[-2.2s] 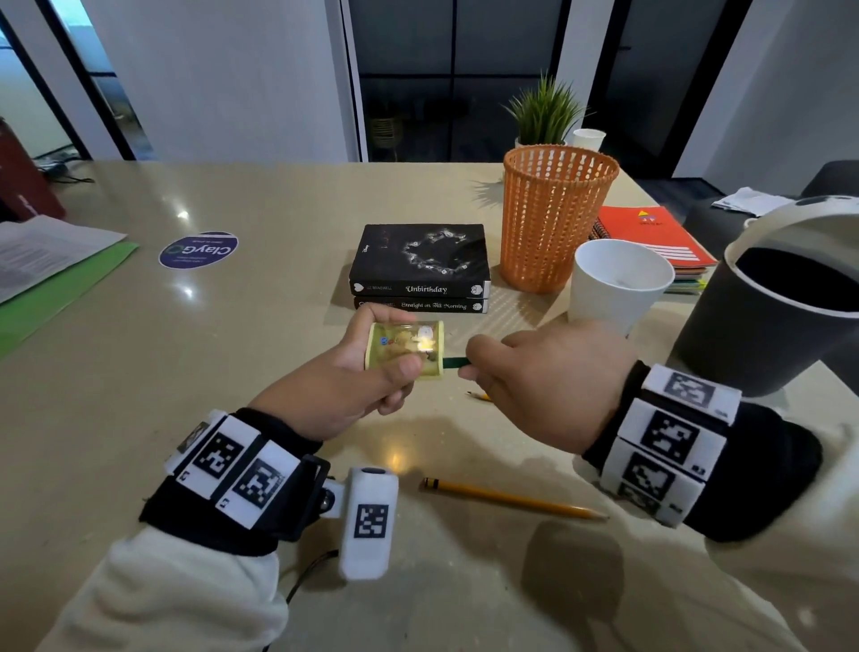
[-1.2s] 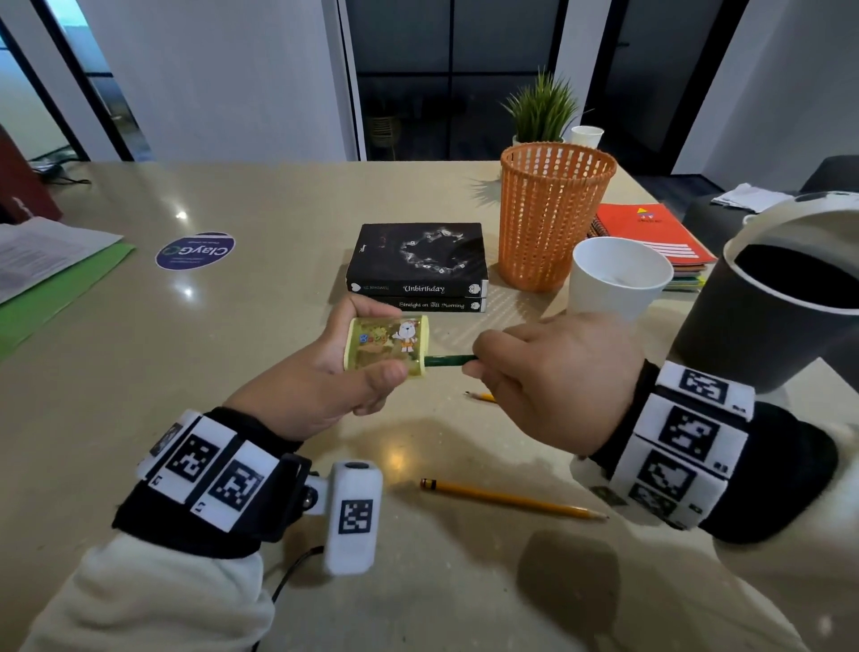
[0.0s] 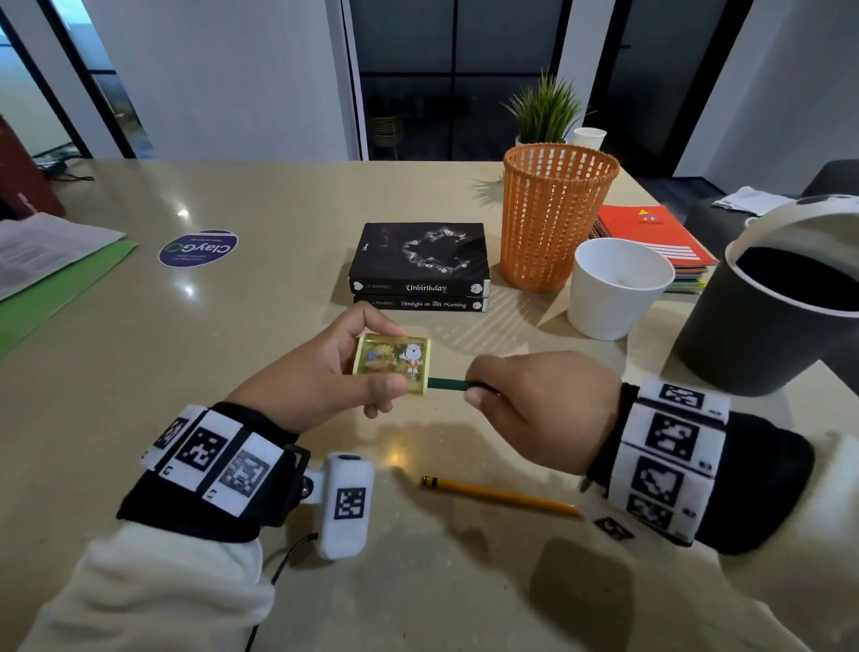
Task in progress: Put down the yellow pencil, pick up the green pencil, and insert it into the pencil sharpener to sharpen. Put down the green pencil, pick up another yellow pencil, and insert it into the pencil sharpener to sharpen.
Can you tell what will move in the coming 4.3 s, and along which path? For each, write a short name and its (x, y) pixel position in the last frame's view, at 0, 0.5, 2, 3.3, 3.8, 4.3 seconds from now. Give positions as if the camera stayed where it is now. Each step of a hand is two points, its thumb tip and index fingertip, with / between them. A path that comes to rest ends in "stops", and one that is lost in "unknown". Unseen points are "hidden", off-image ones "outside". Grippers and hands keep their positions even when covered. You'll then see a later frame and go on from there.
yellow-green cartoon pencil sharpener: (393, 363) (390, 363) (362, 364) (388, 379) (396, 379) (373, 371)
green pencil: (466, 386) (452, 383) (528, 410) (529, 436) (509, 432) (509, 432)
yellow pencil with eraser: (510, 497) (510, 497) (510, 497) (510, 497) (507, 497) (514, 435)
left hand: (417, 400)/(409, 339) (404, 399)/(404, 340) (379, 388)/(375, 345) (406, 394)/(397, 359) (409, 392)/(405, 358) (390, 385)/(382, 352)
right hand: (461, 377)/(476, 387) (463, 386)/(486, 402) (534, 404)/(536, 406) (511, 436)/(523, 432) (515, 494)/(518, 484) (525, 428)/(485, 406)

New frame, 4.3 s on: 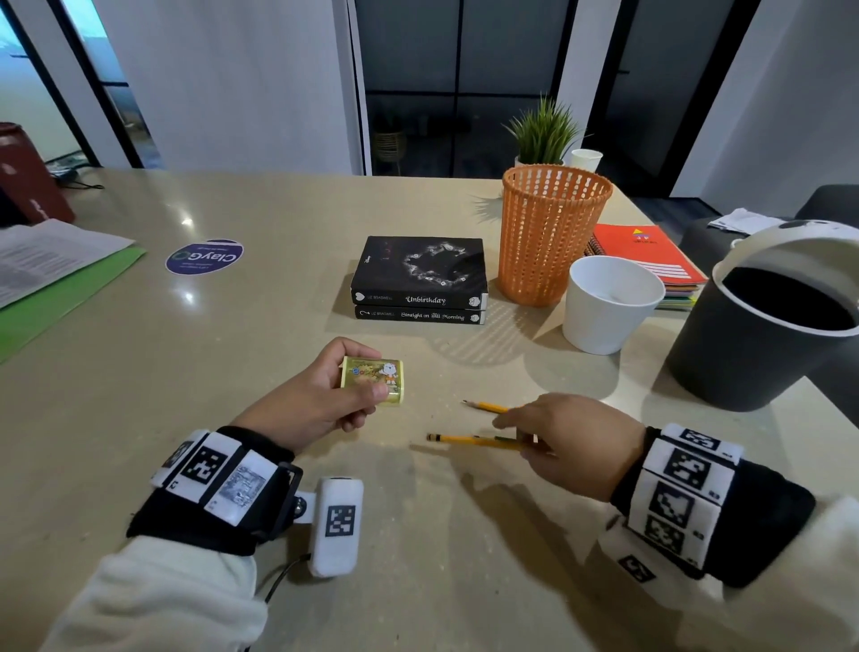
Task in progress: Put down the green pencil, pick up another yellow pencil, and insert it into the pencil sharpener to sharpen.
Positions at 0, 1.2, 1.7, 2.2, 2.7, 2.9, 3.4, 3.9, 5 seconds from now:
yellow-green cartoon pencil sharpener: (373, 378) (377, 383) (380, 380) (378, 386) (371, 387) (374, 388) (385, 397) (389, 404) (388, 413)
yellow pencil with eraser: (507, 442) (494, 398) (492, 408) (490, 411) (479, 405) (480, 407) (480, 402) (474, 407) (488, 421)
left hand: (389, 392)/(382, 361) (391, 394)/(385, 365) (396, 403)/(389, 362) (383, 403)/(388, 367) (378, 407)/(387, 363) (376, 405)/(391, 366) (387, 410)/(401, 377) (412, 425)/(402, 383) (403, 431)/(405, 395)
right hand: (518, 436)/(480, 415) (496, 409)/(497, 410) (515, 420)/(486, 407) (501, 412)/(503, 404) (497, 411)/(487, 401) (499, 413)/(489, 403) (501, 407)/(490, 395) (504, 417)/(490, 419) (484, 442)/(500, 424)

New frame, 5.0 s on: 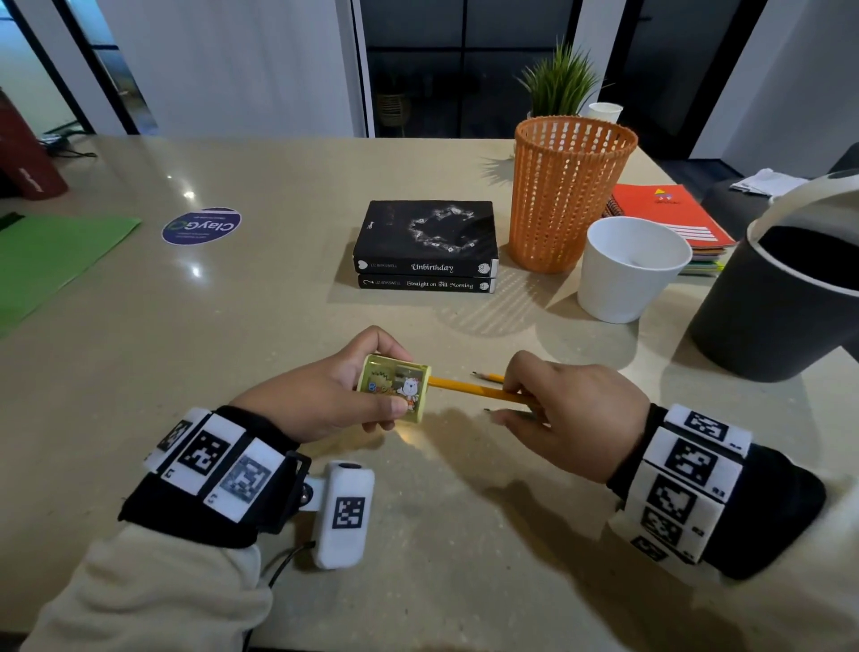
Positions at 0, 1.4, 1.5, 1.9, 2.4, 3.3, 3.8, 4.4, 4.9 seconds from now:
yellow-green cartoon pencil sharpener: (393, 386) (401, 396) (402, 395) (402, 390) (408, 394) (384, 378) (380, 381) (378, 354) (375, 345)
yellow pencil with eraser: (499, 394) (492, 400) (491, 400) (504, 405) (492, 400) (488, 381) (487, 388) (481, 357) (479, 346)
left hand: (410, 404)/(411, 367) (419, 411)/(417, 376) (424, 412)/(418, 375) (423, 414)/(418, 371) (429, 411)/(424, 377) (405, 391)/(397, 364) (404, 405)/(393, 365) (383, 344)/(388, 335) (395, 359)/(390, 316)
right hand: (495, 415)/(513, 397) (502, 401)/(520, 414) (502, 403)/(522, 417) (488, 426)/(513, 409) (501, 401)/(523, 410) (511, 383)/(519, 392) (507, 388)/(509, 398) (518, 383)/(509, 363) (489, 339)/(493, 368)

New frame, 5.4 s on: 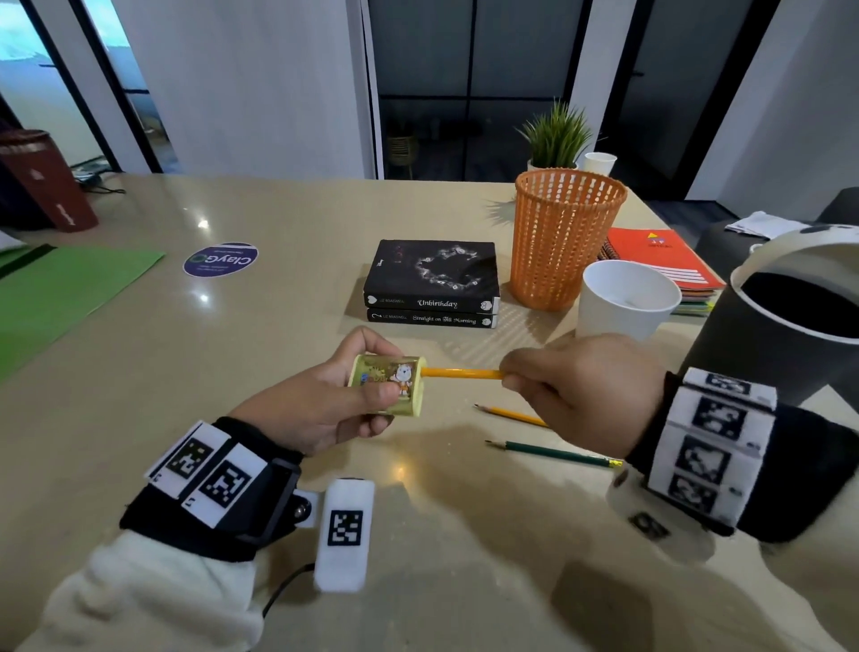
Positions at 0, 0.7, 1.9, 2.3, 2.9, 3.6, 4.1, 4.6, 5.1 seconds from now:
yellow pencil with eraser: (486, 374) (485, 378) (478, 376) (475, 386) (479, 366) (484, 367) (485, 378) (470, 370) (471, 391)
left hand: (409, 387)/(396, 362) (416, 388)/(401, 356) (402, 392)/(394, 356) (417, 418)/(402, 369) (410, 366)/(397, 351) (418, 380)/(404, 350) (414, 390)/(405, 352) (391, 376)/(389, 353) (406, 407)/(391, 359)
right hand: (506, 375)/(509, 384) (496, 382)/(508, 393) (488, 372)/(495, 380) (489, 381)/(499, 392) (493, 373)/(520, 381) (499, 373)/(514, 378) (487, 373)/(490, 378) (483, 378)/(494, 386) (484, 405)/(485, 413)

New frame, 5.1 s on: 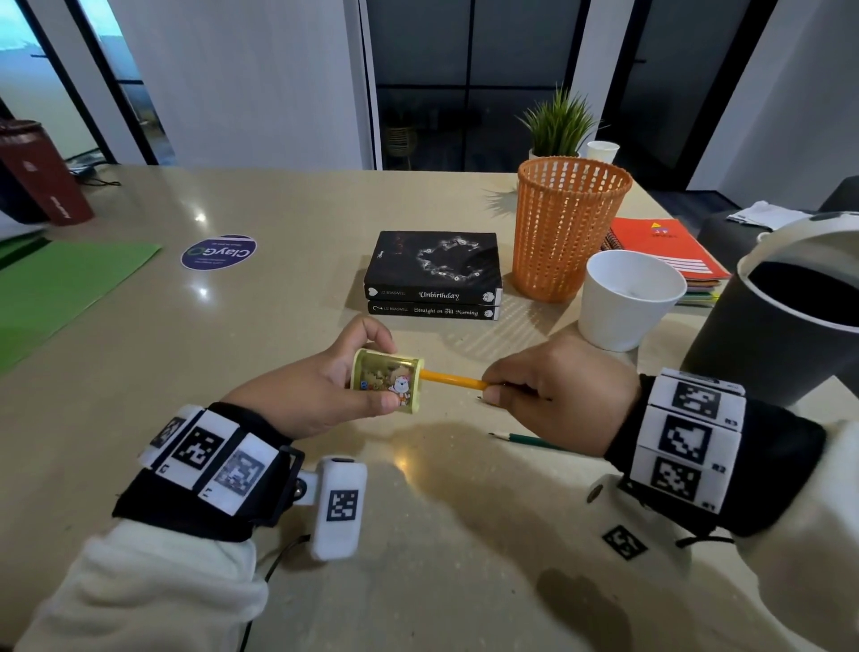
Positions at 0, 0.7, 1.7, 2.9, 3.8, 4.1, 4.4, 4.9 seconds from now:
yellow-green cartoon pencil sharpener: (387, 379) (384, 366) (383, 355) (392, 367) (370, 370) (371, 380) (384, 386) (383, 375)
yellow pencil with eraser: (475, 383) (481, 375) (499, 371) (482, 386) (463, 385) stops
left hand: (409, 400)/(394, 351) (406, 376)/(399, 338) (383, 366)/(392, 330) (408, 376)/(406, 349) (389, 358)/(384, 355) (408, 412)/(398, 375) (411, 425)/(399, 387) (400, 412)/(389, 363)
right hand: (489, 398)/(490, 406) (493, 371)/(493, 385) (518, 373)/(505, 374) (490, 391)/(491, 392) (476, 391)/(492, 395) (476, 392)/(498, 398) (474, 393)/(502, 402) (476, 395)/(494, 398)

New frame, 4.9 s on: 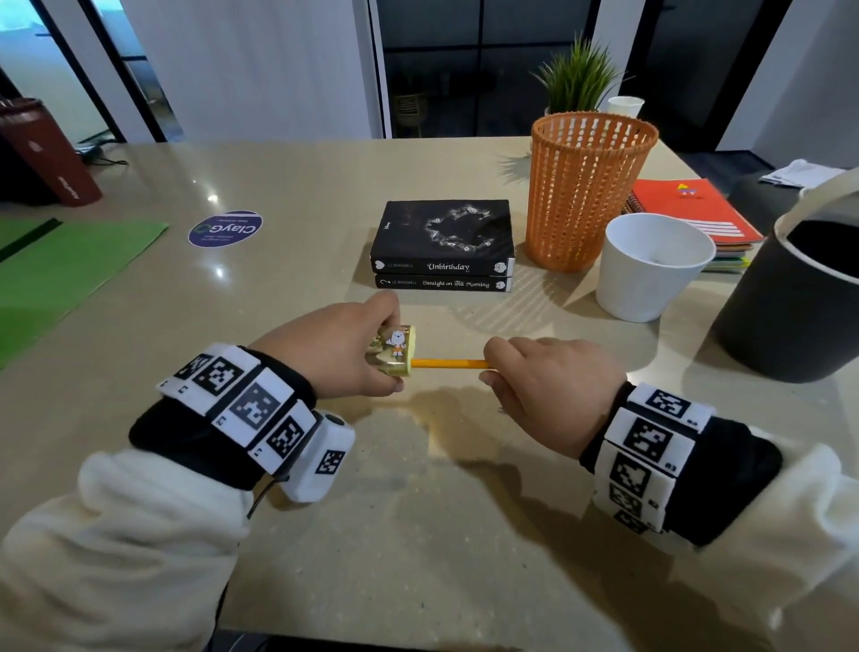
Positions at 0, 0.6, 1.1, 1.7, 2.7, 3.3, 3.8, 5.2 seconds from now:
yellow-green cartoon pencil sharpener: (389, 350) (399, 317) (411, 307) (424, 303) (444, 312) (429, 329) (428, 329) (426, 320)
yellow pencil with eraser: (475, 363) (468, 330) (469, 301) (475, 313) (491, 333) (494, 333) (492, 338) (488, 345)
left hand: (407, 387)/(395, 337) (423, 349)/(407, 312) (444, 339)/(414, 325) (451, 333)/(429, 295) (432, 352)/(442, 283) (460, 364)/(431, 335) (455, 361)/(433, 317) (453, 364)/(433, 303)
right hand: (485, 369)/(504, 372) (480, 332)/(514, 342) (489, 320)/(504, 296) (480, 307)/(508, 312) (499, 328)/(543, 363) (512, 345)/(531, 341) (483, 343)/(498, 320) (490, 342)/(529, 362)

